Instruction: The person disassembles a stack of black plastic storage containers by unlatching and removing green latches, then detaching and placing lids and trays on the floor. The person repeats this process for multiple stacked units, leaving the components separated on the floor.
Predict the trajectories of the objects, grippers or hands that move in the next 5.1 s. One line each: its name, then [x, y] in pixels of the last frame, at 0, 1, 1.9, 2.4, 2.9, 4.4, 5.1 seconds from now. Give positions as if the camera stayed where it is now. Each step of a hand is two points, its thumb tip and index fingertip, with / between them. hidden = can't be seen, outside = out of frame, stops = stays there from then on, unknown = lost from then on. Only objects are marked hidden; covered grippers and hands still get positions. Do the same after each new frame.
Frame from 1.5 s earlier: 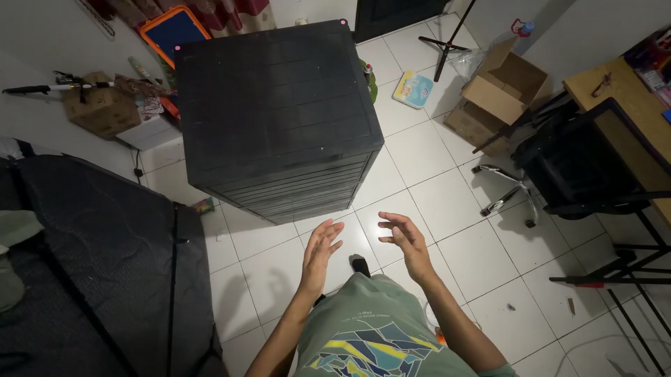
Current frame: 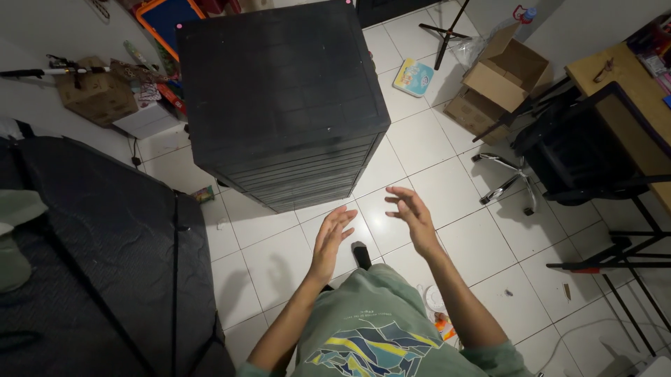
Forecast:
black plastic cabinet: [283, 103] [283, 103] [287, 77] [302, 90] [305, 84] [315, 99] [343, 109]
left hand: [338, 224]/[345, 207] [349, 121]/[315, 145] [353, 115]/[314, 135] [357, 152]/[316, 161] [387, 157]/[335, 167] [344, 197]/[304, 187] [294, 193]/[273, 169]
right hand: [399, 202]/[391, 190] [372, 100]/[386, 88] [377, 109]/[377, 103] [383, 154]/[388, 146] [395, 104]/[406, 90] [403, 93]/[426, 72] [416, 160]/[446, 153]

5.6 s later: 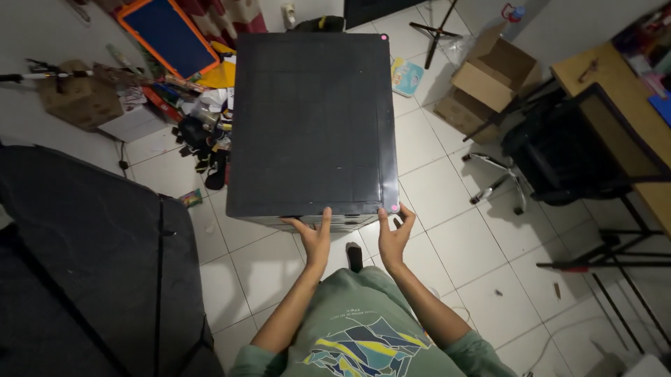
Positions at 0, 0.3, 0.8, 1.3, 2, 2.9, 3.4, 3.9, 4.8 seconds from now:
black plastic cabinet: [312, 131] [310, 132] [296, 138] [293, 132] stops
teal door panel with green trim: hidden hidden hidden [388, 161] [388, 161] [374, 192] [404, 212] [415, 208] [429, 199]
left hand: [327, 214]/[285, 217] [311, 217]/[267, 216] [249, 210]/[219, 187] [301, 236]/[262, 231] [259, 240]/[230, 235] [337, 234]/[317, 226] [377, 218]/[373, 209] [402, 167]/[399, 165] [401, 146]/[401, 147]
right hand: [381, 211]/[398, 204] [367, 231]/[381, 226] [349, 214]/[349, 212] [401, 113]/[413, 97] [403, 155]/[417, 141] [342, 227]/[347, 211] [403, 261]/[408, 232] [439, 217]/[434, 205] [412, 167]/[417, 147]

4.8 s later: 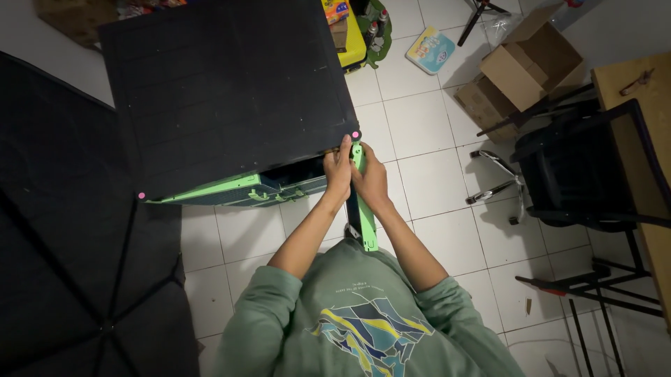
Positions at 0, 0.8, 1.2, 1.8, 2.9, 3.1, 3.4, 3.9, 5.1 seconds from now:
teal door panel with green trim: [363, 199] [363, 210] [364, 214] [369, 224] [311, 242] [292, 241] [276, 253] [259, 266] [246, 268]
teal door panel with green trim: [208, 193] [208, 193] [208, 193] [208, 193] [208, 193] [208, 193] [208, 193] [206, 223] [190, 260]
left hand: [347, 138]/[349, 138] [351, 198]/[348, 178] [362, 212]/[354, 184] [381, 211]/[377, 192] [312, 231]/[323, 222] [260, 221]/[264, 215] [159, 227]/[133, 223] [161, 225]/[121, 209] [157, 233]/[133, 213]
right hand: [350, 163]/[362, 142] [350, 173]/[361, 151] [350, 176]/[362, 153] [370, 177]/[381, 160] [342, 193]/[342, 203] [308, 188]/[308, 194] [264, 206]/[270, 180] [234, 209]/[239, 192] [197, 230]/[197, 227]

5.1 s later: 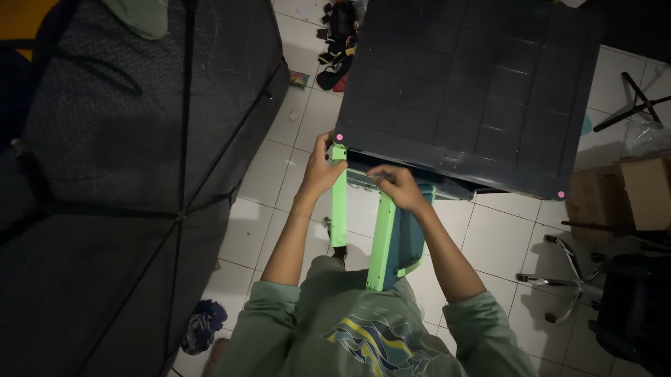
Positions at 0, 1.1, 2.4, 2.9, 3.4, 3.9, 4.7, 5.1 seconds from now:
teal door panel with green trim: [396, 236] [361, 220] [387, 237] [466, 269] [524, 275] [554, 244] [596, 216] [582, 187]
teal door panel with green trim: [339, 197] [327, 193] [322, 161] stops
left hand: [343, 161]/[334, 132] [342, 150]/[331, 136] [393, 223]/[393, 202] [470, 283]/[477, 249] [543, 273]/[544, 263] [603, 245]/[598, 237] [650, 211]/[642, 199] [622, 181]/[613, 173]
right hand: [376, 180]/[370, 175] [357, 141]/[351, 162] [425, 164]/[415, 183] [604, 271]/[576, 271] outside [668, 317]/[669, 309] outside outside

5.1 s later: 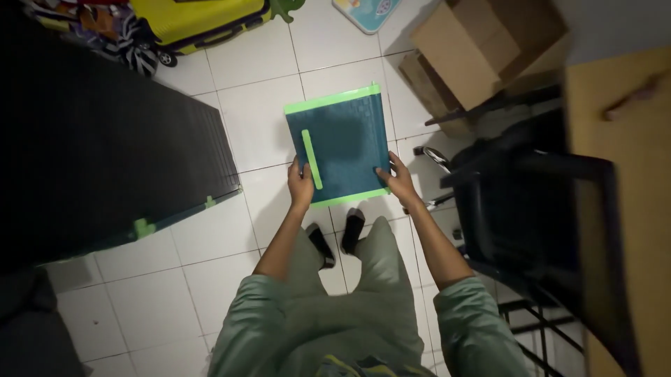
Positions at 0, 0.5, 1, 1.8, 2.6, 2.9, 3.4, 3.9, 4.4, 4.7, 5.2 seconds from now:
teal door panel with green trim: [339, 147] [337, 126] [345, 129] stops
left hand: [307, 166]/[300, 155] [320, 137]/[306, 123] [329, 135]/[312, 126] [327, 140]/[308, 129] [337, 216]/[327, 198] [355, 267]/[346, 245] [281, 347]/[268, 325] outside outside outside outside
right hand: [378, 171]/[389, 152] [360, 136]/[369, 121] [361, 133]/[364, 126] [354, 135]/[366, 120] [365, 206]/[364, 185] [357, 270]/[345, 244] [274, 358]/[254, 336] outside outside outside outside

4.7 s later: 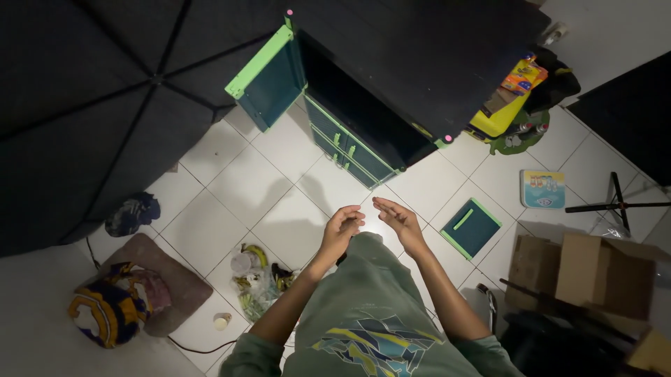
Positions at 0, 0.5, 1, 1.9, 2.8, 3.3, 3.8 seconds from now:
teal door panel with green trim: [268, 80] [268, 80] [268, 80] [312, 93] [320, 128] [315, 132] [313, 134]
left hand: [358, 220]/[360, 208] [331, 148]/[333, 137] [309, 98]/[314, 90] [293, 63]/[297, 58] [292, 20]/[299, 30] [308, 24]/[304, 36] [291, 30]/[296, 41]
right hand: [382, 214]/[377, 200] [348, 144]/[346, 131] [328, 112]/[330, 102] [281, 60]/[300, 47] [289, 51]/[305, 58] [286, 48]/[299, 56] [284, 51]/[300, 52]

